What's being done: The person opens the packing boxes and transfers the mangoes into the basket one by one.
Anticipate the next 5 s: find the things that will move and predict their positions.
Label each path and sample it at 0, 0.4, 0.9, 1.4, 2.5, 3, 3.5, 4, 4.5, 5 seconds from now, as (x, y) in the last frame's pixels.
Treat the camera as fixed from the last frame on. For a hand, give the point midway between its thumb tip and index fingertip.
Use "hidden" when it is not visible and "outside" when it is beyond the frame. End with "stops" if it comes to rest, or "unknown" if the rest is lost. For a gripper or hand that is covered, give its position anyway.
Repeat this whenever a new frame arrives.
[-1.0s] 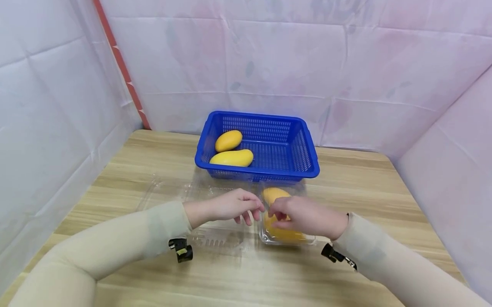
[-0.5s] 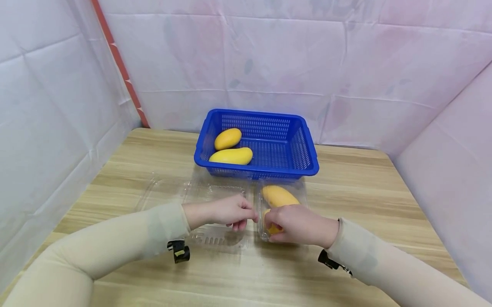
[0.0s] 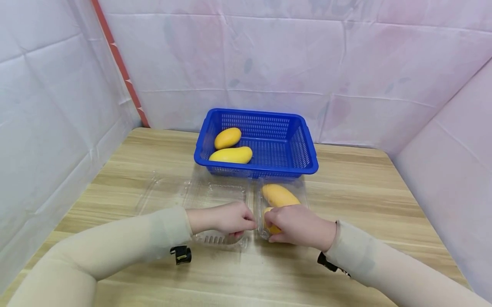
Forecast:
left hand: (259, 234) (260, 236) (264, 242) (266, 242) (269, 236) (269, 238) (270, 239) (268, 248) (257, 255) (254, 262)
right hand: (280, 239) (276, 241) (276, 237) (276, 238) (278, 233) (277, 234) (278, 229) (280, 238) (282, 244) (283, 249)

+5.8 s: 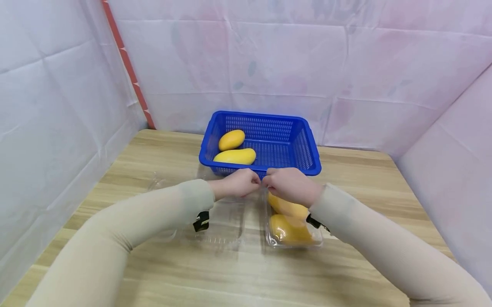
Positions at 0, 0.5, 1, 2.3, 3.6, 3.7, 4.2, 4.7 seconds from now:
left hand: (268, 189) (267, 193) (269, 192) (271, 194) (275, 195) (275, 197) (274, 193) (272, 198)

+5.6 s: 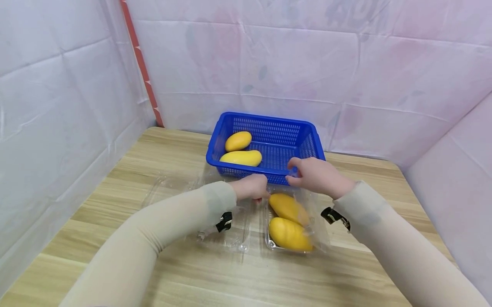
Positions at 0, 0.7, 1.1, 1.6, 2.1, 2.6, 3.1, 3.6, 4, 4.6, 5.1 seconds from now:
clear plastic clamshell box: (297, 221) (297, 222) (299, 223) (300, 222) (301, 221) (303, 220) (307, 220) (311, 221) (315, 222) (316, 224) (314, 226)
right hand: (297, 176) (306, 176) (311, 176) (314, 175) (320, 175) (329, 174) (337, 173) (345, 174) (359, 176) (374, 196) (368, 208)

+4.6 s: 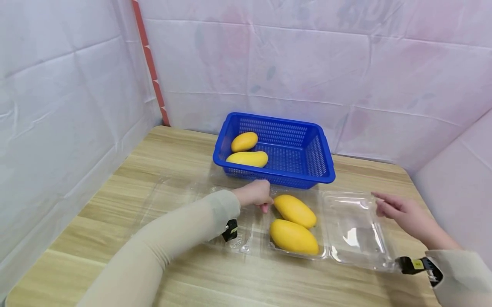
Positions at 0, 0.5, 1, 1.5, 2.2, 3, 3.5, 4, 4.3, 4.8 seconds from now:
clear plastic clamshell box: (325, 227) (323, 229) (314, 223) stops
yellow mango: (294, 237) (294, 237) (294, 237) (294, 237) (294, 237) (294, 237) (294, 237) (294, 237) (294, 237) (287, 227)
left hand: (279, 207) (277, 206) (282, 201) (292, 196) (232, 153) (235, 151) (235, 151) (237, 151) stops
right hand: (383, 200) (376, 212) (375, 218) (373, 213) (367, 218) (359, 210) (319, 218) (298, 224) (303, 213) (290, 230)

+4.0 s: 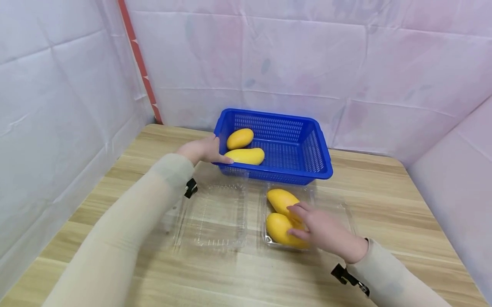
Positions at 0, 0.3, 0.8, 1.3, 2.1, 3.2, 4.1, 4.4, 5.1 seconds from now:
yellow mango: (288, 230) (288, 230) (286, 230) (285, 231) (285, 230) (286, 225) (286, 223) stops
right hand: (297, 222) (302, 211) (288, 229) (289, 232) (290, 231) (292, 226) (292, 224) stops

